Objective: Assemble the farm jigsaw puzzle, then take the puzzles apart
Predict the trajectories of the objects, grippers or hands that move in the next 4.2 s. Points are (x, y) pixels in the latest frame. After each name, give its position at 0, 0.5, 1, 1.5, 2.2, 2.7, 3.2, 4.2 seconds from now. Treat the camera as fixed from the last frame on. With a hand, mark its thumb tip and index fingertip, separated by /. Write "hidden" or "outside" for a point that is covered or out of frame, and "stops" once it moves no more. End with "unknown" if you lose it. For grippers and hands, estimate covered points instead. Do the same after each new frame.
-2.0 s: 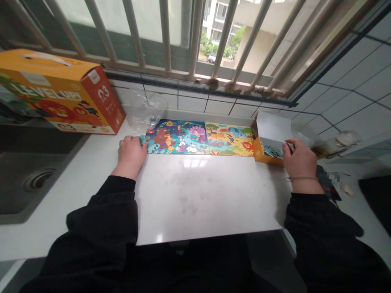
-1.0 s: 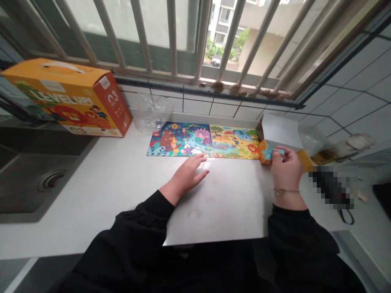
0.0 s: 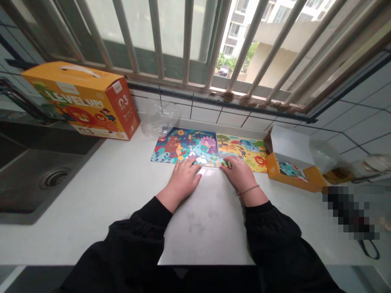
left hand: (199, 176)/(201, 168) (200, 176)/(202, 169) (200, 176)/(202, 168) (201, 176)/(202, 169) (200, 177)/(201, 168) (197, 173)/(196, 168) (202, 179)/(202, 168) (245, 191)/(245, 177)
right hand: (223, 165)/(223, 162) (223, 164)/(218, 167) (223, 166)/(220, 167) (229, 160)/(225, 155) (232, 157)/(228, 151) (222, 169)/(217, 163) (224, 174)/(228, 163) (281, 171)/(280, 167)

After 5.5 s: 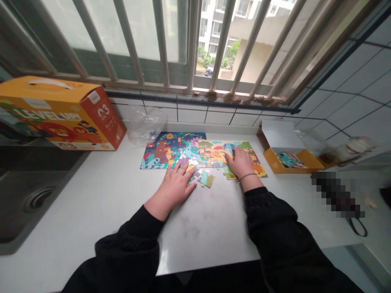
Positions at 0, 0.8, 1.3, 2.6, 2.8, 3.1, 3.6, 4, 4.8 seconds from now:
yellow animal jigsaw puzzle: (227, 159) (240, 173) (235, 196) (210, 214) (208, 212) (208, 213) (210, 218) (208, 219) (206, 218)
left hand: (195, 185)/(196, 170) (193, 178)/(196, 169) (202, 209)/(203, 186) (166, 202)/(164, 191) (167, 197)/(161, 182) (168, 182)/(161, 169) (177, 180)/(174, 174) (182, 183)/(176, 179) (191, 211)/(194, 183)
right hand: (228, 155)/(232, 150) (215, 185)/(215, 165) (207, 218)/(207, 190) (225, 180)/(227, 183) (221, 178)/(221, 180) (220, 181)/(216, 178) (219, 176)/(216, 177) (215, 178)/(215, 177) (206, 186)/(205, 173)

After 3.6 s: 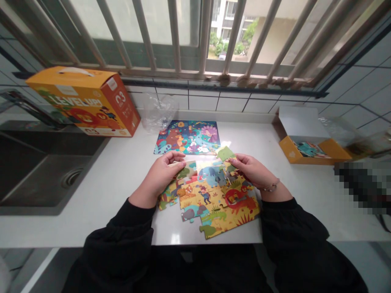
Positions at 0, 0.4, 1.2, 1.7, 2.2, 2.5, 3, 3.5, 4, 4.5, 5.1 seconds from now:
yellow animal jigsaw puzzle: (219, 197) (217, 198) (215, 199) (214, 199) (214, 194) (219, 190) (220, 197) (221, 206) stops
bunch of jigsaw pieces: hidden hidden hidden hidden hidden hidden (231, 155) (217, 165) (213, 162) (221, 161) (218, 157)
left hand: (188, 163)/(184, 158) (192, 166)/(186, 162) (201, 193)/(203, 168) (201, 171)/(199, 165) (198, 165)/(194, 160) (203, 174)/(194, 153) (202, 172)/(200, 163) (210, 179)/(209, 163) (214, 174)/(201, 150) (211, 175)/(207, 178) (203, 165)/(200, 168)
right hand: (229, 161)/(225, 162) (225, 163)/(225, 163) (216, 172)/(214, 159) (215, 167)/(213, 159) (218, 164)/(218, 159) (225, 155)/(225, 150) (232, 149)/(230, 146) (217, 158)/(221, 153) (215, 162)/(219, 154) (230, 149)/(227, 143) (234, 151)/(230, 150)

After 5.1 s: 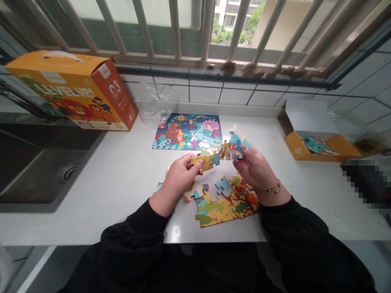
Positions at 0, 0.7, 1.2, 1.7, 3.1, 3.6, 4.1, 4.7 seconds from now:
bunch of jigsaw pieces: (221, 153) (212, 161) (212, 161) (207, 165) (210, 163) (206, 166) (206, 166) (202, 162)
right hand: (239, 146)/(234, 146) (220, 159)/(216, 157) (225, 154)/(224, 157) (214, 169)/(219, 169) (226, 152)/(225, 159) (225, 152)/(225, 156) (225, 156)/(224, 151) (214, 164)/(215, 157)

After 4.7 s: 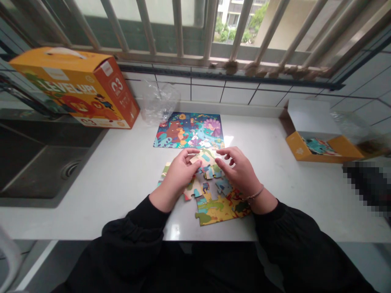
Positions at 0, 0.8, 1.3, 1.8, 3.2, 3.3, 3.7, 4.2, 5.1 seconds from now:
bunch of jigsaw pieces: (202, 160) (194, 157) (207, 164) (193, 158) (193, 160) (196, 159) (188, 153) (186, 152) (204, 163)
left hand: (204, 161)/(199, 153) (195, 159)/(193, 152) (207, 164)/(206, 157) (194, 157)/(192, 148) (194, 156)/(195, 152) (198, 157)/(199, 153) (189, 155)/(188, 145) (184, 151)/(186, 146) (186, 198)/(186, 186)
right hand: (214, 163)/(215, 156) (210, 186)/(213, 169) (216, 158)/(218, 161) (213, 173)/(216, 170) (212, 173)/(213, 161) (211, 168)/(215, 159) (209, 156)/(215, 150) (203, 156)/(208, 150) (203, 166)/(204, 165)

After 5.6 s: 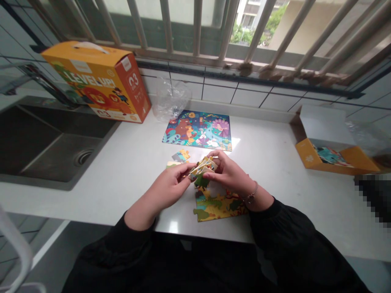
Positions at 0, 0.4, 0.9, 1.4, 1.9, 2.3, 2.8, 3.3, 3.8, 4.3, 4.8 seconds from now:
bunch of jigsaw pieces: (203, 168) (212, 160) (206, 168) (207, 168) (209, 167) (205, 171) (202, 170) (200, 169) (205, 166) (201, 174) (200, 177)
turquoise and orange puzzle piece: hidden (172, 192) (172, 192) (172, 192) (172, 192) (172, 192) (172, 192) (172, 192) (170, 186) (174, 186) (177, 184)
left hand: (193, 176)/(201, 167) (174, 175)/(171, 167) (189, 179)/(181, 171) (189, 176)/(196, 161) (189, 180)/(189, 168) (188, 178)/(193, 165) (189, 176)/(191, 162) (192, 174)/(195, 163) (176, 191)/(173, 175) (175, 192)/(176, 178) (174, 190)/(182, 171)
right hand: (203, 175)/(205, 162) (209, 162)/(210, 159) (204, 171)/(206, 169) (204, 171)/(211, 162) (204, 171)/(205, 160) (201, 177)/(201, 165) (200, 176)/(200, 164) (199, 175)/(203, 164) (201, 172)/(204, 159) (199, 183)/(199, 167) (199, 189)/(197, 172)

